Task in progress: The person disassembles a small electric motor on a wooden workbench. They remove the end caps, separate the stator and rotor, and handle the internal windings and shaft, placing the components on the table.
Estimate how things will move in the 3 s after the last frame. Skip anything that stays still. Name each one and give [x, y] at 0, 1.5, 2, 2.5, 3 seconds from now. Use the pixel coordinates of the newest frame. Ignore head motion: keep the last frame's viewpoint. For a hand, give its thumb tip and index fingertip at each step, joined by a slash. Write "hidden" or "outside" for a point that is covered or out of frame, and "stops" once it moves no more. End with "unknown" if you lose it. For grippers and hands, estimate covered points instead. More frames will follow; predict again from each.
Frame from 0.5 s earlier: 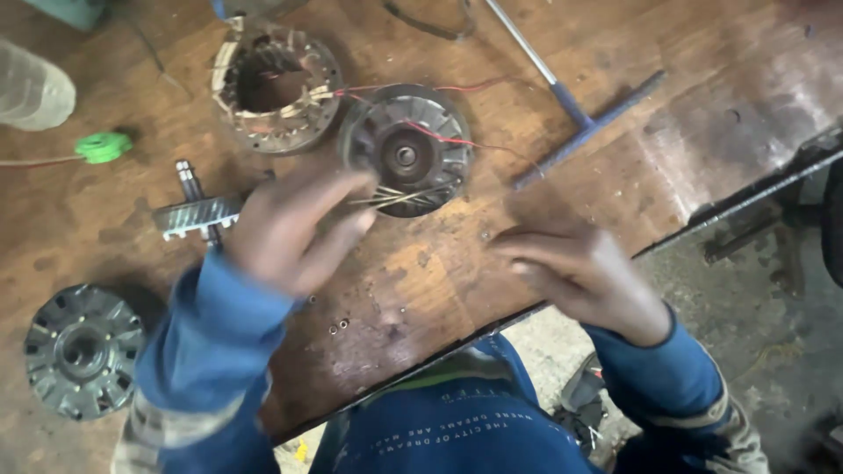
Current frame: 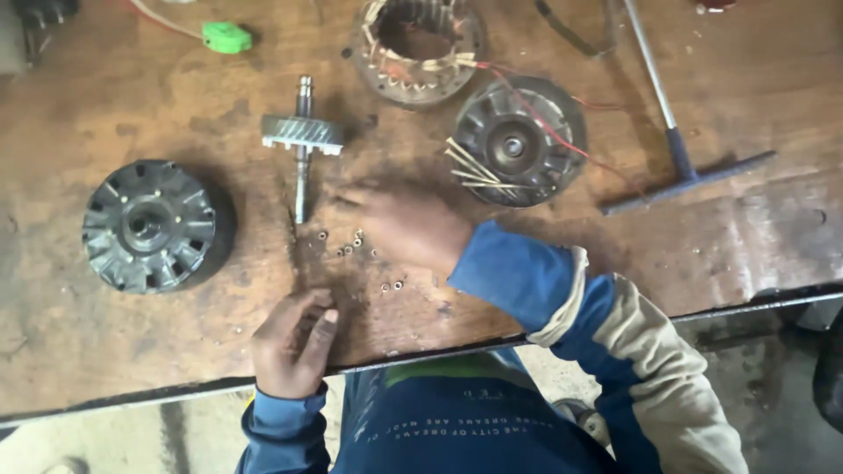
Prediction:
left hand: [331, 312]/[324, 294] [426, 268]/[415, 228] [429, 256]/[421, 235] [426, 242]/[413, 239] [520, 244]/[532, 232]
right hand: [369, 235]/[331, 207] [501, 301]/[482, 268] [491, 303]/[478, 276] [491, 305]/[476, 278] [531, 243]/[497, 236]

